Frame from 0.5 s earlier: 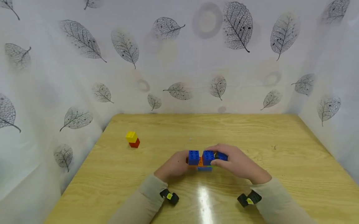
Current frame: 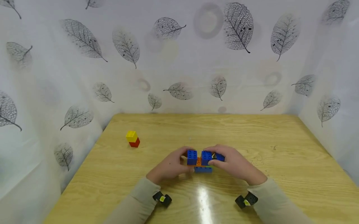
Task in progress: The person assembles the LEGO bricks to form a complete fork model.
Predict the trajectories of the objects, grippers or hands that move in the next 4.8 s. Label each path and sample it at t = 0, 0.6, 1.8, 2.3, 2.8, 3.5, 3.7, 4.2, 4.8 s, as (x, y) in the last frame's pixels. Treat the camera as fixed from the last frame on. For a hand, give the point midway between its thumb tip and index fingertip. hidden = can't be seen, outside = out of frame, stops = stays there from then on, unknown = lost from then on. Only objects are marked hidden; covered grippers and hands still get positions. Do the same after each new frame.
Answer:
yellow and red LEGO stack: (133, 139) (133, 139) (133, 139) (133, 139) (133, 139) (133, 140) (133, 139) (135, 141) (152, 146)
left hand: (195, 160) (194, 162) (198, 161) (196, 159) (178, 150) (134, 132) (132, 134) (133, 137) (151, 142)

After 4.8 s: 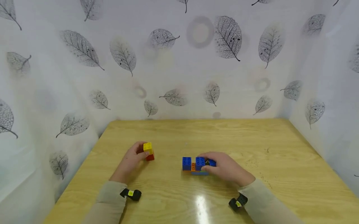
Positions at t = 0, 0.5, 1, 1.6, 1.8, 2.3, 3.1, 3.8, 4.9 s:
LEGO fork head with three dark blue prongs: (200, 164) (201, 160) (203, 155) (204, 154) (205, 154) (204, 156) (204, 157) (205, 157) (201, 148)
light blue LEGO brick: (199, 174) (200, 169) (202, 165) (203, 164) (203, 165) (204, 166) (204, 167) (205, 167) (202, 157)
yellow and red LEGO stack: (149, 151) (165, 156) (186, 165) (203, 173) (203, 173) (203, 173) (203, 173) (203, 174) (203, 171)
left hand: (147, 147) (165, 154) (188, 160) (205, 165) (200, 162) (197, 155) (195, 157) (195, 157) (192, 148)
right hand: (199, 163) (200, 158) (203, 153) (205, 152) (205, 152) (205, 155) (205, 157) (206, 156) (212, 149)

